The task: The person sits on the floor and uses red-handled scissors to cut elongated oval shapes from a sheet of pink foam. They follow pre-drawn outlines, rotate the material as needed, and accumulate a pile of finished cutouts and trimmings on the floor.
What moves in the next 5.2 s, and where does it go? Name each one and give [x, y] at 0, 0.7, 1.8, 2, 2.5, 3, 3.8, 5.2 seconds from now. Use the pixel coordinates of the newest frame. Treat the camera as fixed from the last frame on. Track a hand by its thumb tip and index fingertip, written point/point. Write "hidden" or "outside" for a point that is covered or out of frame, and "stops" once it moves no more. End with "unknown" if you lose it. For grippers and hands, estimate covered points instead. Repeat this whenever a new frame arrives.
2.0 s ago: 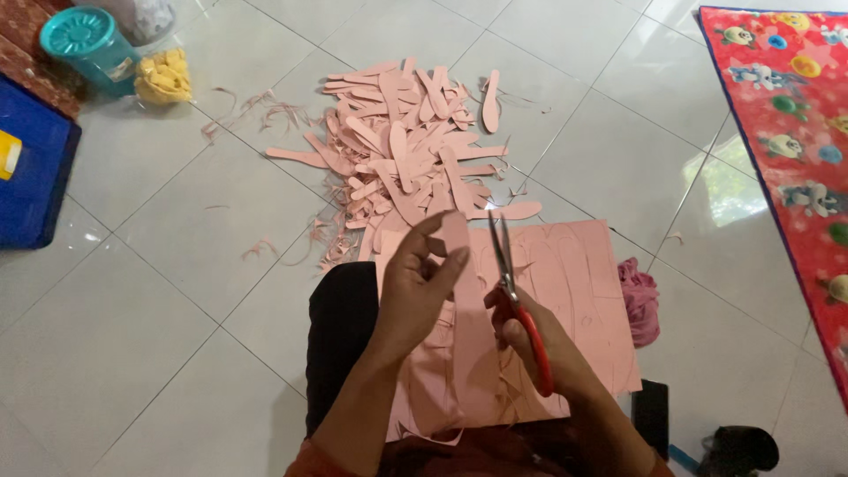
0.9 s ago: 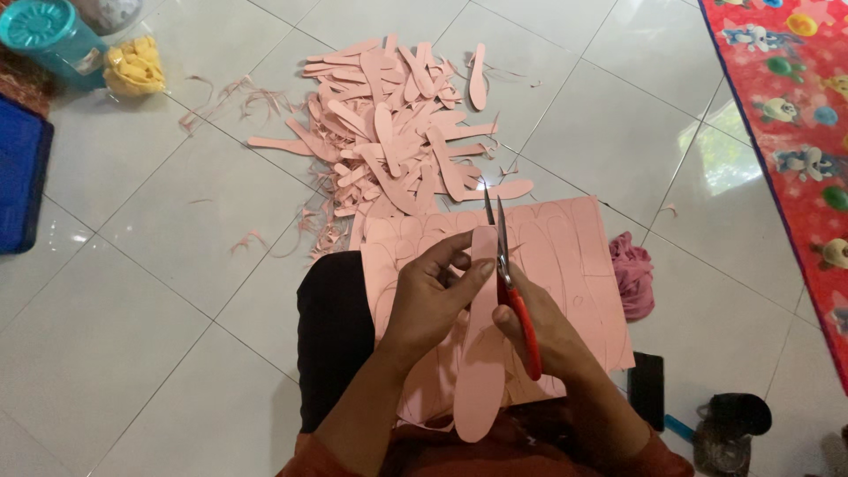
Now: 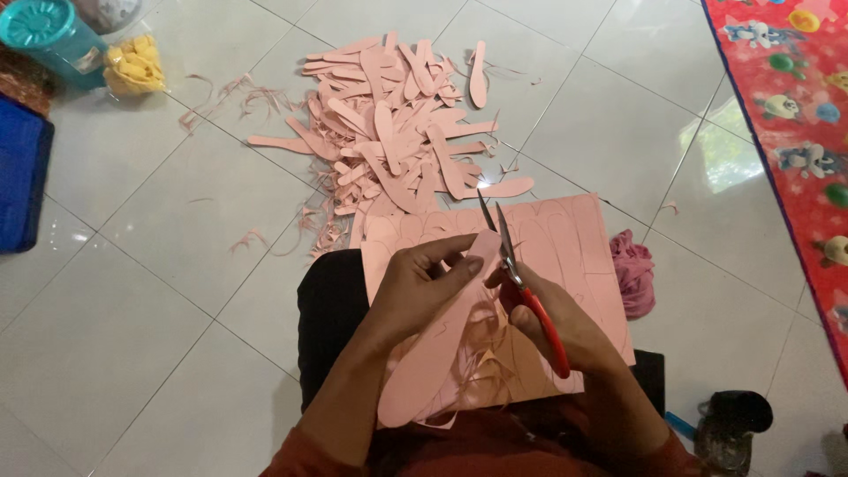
red-handled scissors: [517, 281] [521, 288] [549, 260] [532, 264] [564, 238] [607, 183] [648, 165] [490, 303]
pink spoon-shaped cutout: [440, 331] [426, 339] [412, 135] [397, 158] [397, 158] [397, 158] hidden hidden
pink foam sheet with drawn outlines: [477, 307] [477, 307] [477, 307] [477, 307] [474, 312] [482, 300] [491, 266] [472, 123]
left hand: [477, 265]/[475, 241] [472, 278]/[472, 257] [446, 212]/[423, 177] [448, 274]/[437, 226] [452, 258]/[431, 229] [433, 206]/[407, 178] [407, 272]/[414, 268] [404, 187]/[402, 185]
right hand: [516, 312]/[497, 289] [528, 322]/[522, 307] [546, 262]/[531, 289] [528, 271]/[520, 291] [534, 269]/[553, 256] [569, 202]/[586, 204] [611, 184]/[619, 181] [481, 313]/[479, 328]

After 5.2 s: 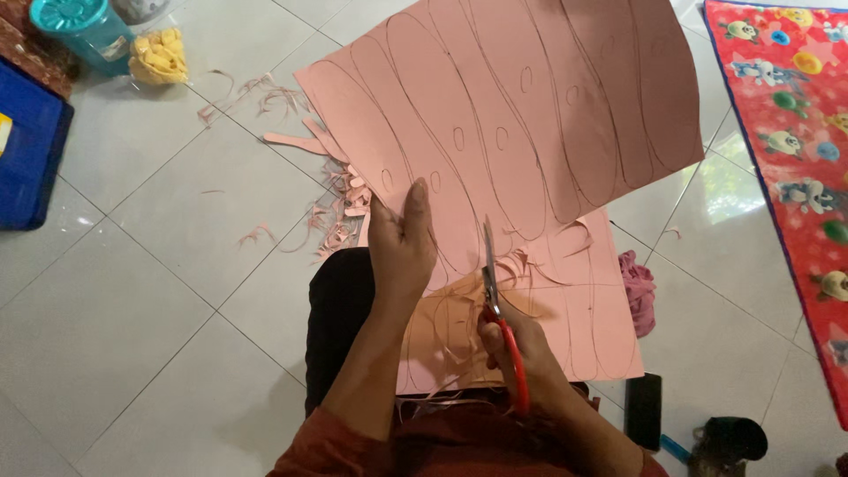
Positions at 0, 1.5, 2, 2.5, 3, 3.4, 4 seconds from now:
red-handled scissors: [496, 311] [509, 316] [515, 313] [518, 314] [520, 324] [510, 312] [510, 306]
pink foam sheet with drawn outlines: [510, 126] [545, 151] [546, 150] [550, 161] [526, 172] [531, 174] [537, 172]
left hand: [420, 191]/[417, 189] [469, 231]/[452, 213] [470, 233]/[461, 212] [470, 237]/[464, 221] [454, 229]/[454, 219] [449, 232]/[445, 232] [454, 230]/[451, 227]
right hand: [487, 320]/[483, 336] [507, 321]/[499, 347] [514, 319]/[502, 344] [515, 318]/[512, 349] [530, 330]/[498, 351] [519, 317]/[492, 341] [509, 313]/[504, 343]

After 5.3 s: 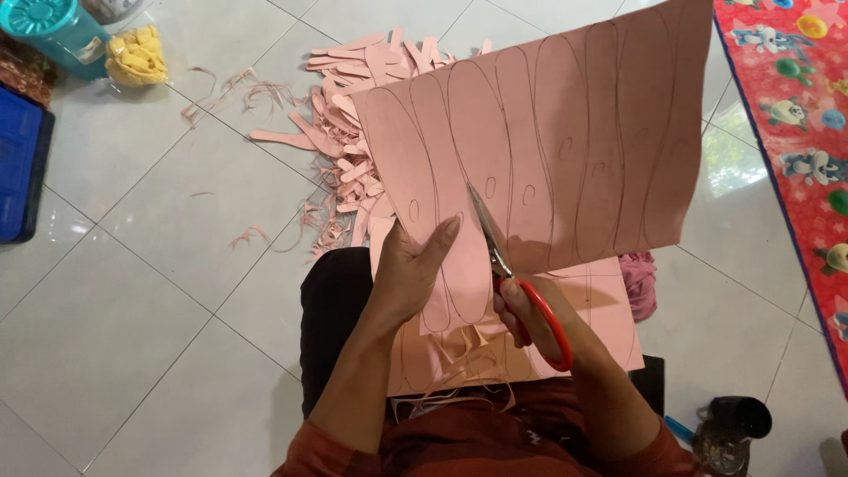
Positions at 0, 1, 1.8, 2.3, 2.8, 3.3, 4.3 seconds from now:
red-handled scissors: [505, 273] [491, 244] [494, 268] [495, 258] [494, 270] [499, 268] [500, 265]
pink foam sheet with drawn outlines: [537, 159] [523, 145] [520, 197] [527, 198] [517, 212] [545, 222] [555, 237]
left hand: [455, 222]/[459, 220] [434, 179]/[439, 185] [445, 216]/[450, 212] [451, 219]/[457, 217] [434, 197]/[434, 189] [450, 216]/[450, 211] [456, 224]/[458, 220]
right hand: [507, 276]/[504, 313] [478, 258]/[492, 283] [484, 288]/[481, 297] [491, 295]/[481, 282] [486, 283]/[485, 298] [471, 291]/[467, 267] [495, 280]/[489, 292]

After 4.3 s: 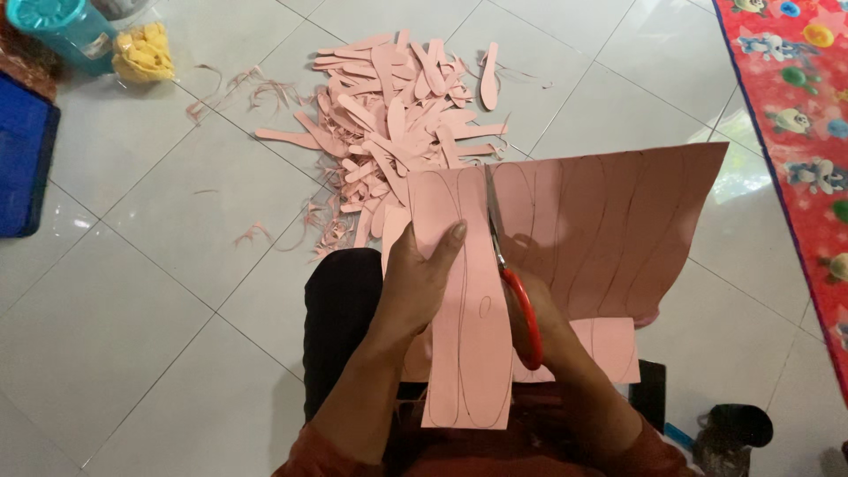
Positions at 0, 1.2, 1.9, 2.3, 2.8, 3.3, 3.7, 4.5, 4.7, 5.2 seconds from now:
red-handled scissors: [504, 268] [501, 249] [487, 282] [509, 252] [510, 259] [519, 267] [536, 257] [515, 244] [517, 247] [512, 260]
pink foam sheet with drawn outlines: [563, 241] [556, 280] stops
pink foam strip with two outlines: [464, 294] [438, 286] [435, 286] [437, 302] [436, 306] [429, 311] [429, 306] [383, 218] [381, 216] [376, 199]
left hand: [462, 226]/[463, 222] [442, 237]/[441, 225] [445, 241]/[435, 210] [450, 258]/[448, 222] [451, 264]/[446, 229] [445, 270]/[447, 235] [433, 250]/[446, 226] [464, 205]/[478, 199] [461, 208]/[472, 201] [449, 202]/[460, 197]
right hand: [498, 283]/[492, 294] [491, 246]/[488, 282] [493, 278]/[479, 316] [505, 268]/[485, 269] [501, 275]/[491, 278] [520, 284]/[512, 299] [540, 262]/[529, 293] [518, 255]/[484, 257] [522, 263]/[485, 264] [517, 274]/[489, 282]

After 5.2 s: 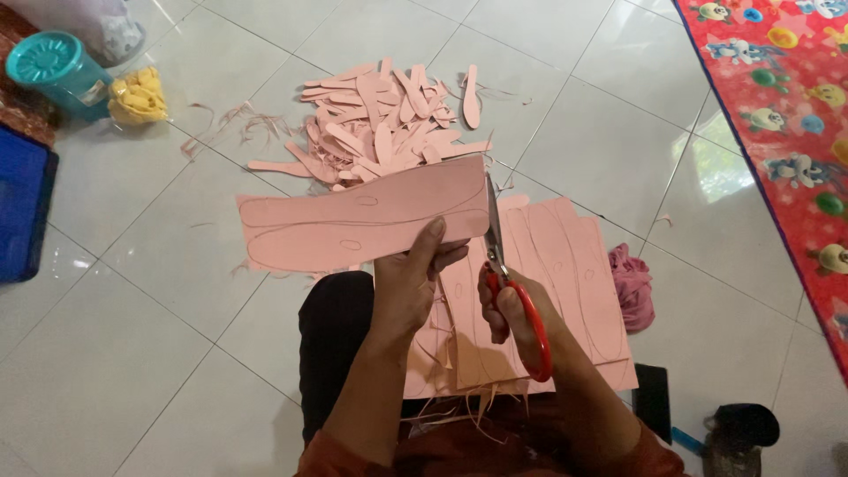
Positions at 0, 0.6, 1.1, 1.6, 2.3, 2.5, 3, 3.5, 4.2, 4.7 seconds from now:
red-handled scissors: [501, 273] [501, 274] [503, 275] [507, 292] [498, 282] [495, 275] [501, 284] stops
pink foam strip with two outlines: [364, 223] [368, 184] [375, 172] [385, 154] [429, 109] [455, 111] [458, 117] [457, 121] [475, 131] [467, 138]
left hand: [435, 221]/[446, 215] [464, 227]/[458, 220] [464, 228]/[453, 217] [460, 242]/[445, 226] [459, 214]/[425, 174] [463, 223]/[433, 169] [469, 228]/[438, 176] [462, 219]/[450, 194] [471, 230]/[459, 204] [469, 232]/[459, 205]
right hand: [505, 287]/[481, 296] [498, 298]/[473, 287] [515, 295]/[479, 291] [511, 315]/[507, 321] [495, 293]/[487, 311] [492, 287]/[472, 299] [494, 292]/[491, 312] [497, 300]/[489, 321] [497, 294]/[487, 313] [493, 291]/[495, 321]

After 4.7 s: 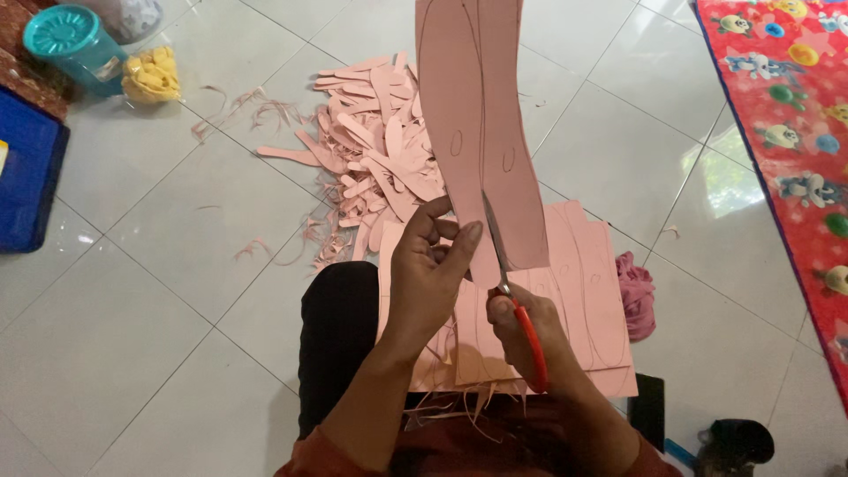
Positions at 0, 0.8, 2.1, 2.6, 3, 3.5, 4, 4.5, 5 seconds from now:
red-handled scissors: [506, 289] [510, 301] [509, 311] [508, 312] [509, 305] [508, 290] [516, 316] [512, 293] [514, 293]
pink foam strip with two outlines: [480, 135] [471, 160] [471, 201] [465, 207] [464, 205] [480, 217] [460, 234] [490, 258] [488, 259]
left hand: [476, 229]/[467, 202] [472, 231]/[465, 209] [461, 246]/[456, 221] [457, 246]/[457, 234] [450, 223]/[445, 208] [461, 230]/[458, 214] [441, 221]/[434, 206] [477, 248]/[472, 231] [476, 243]/[474, 227]
right hand: [495, 291]/[495, 320] [492, 311]/[494, 328] [492, 326]/[481, 312] [494, 334]/[477, 298] [487, 321]/[481, 316] [483, 311]/[479, 315] [500, 329]/[490, 349] [495, 318]/[484, 283] [502, 307]/[490, 309]

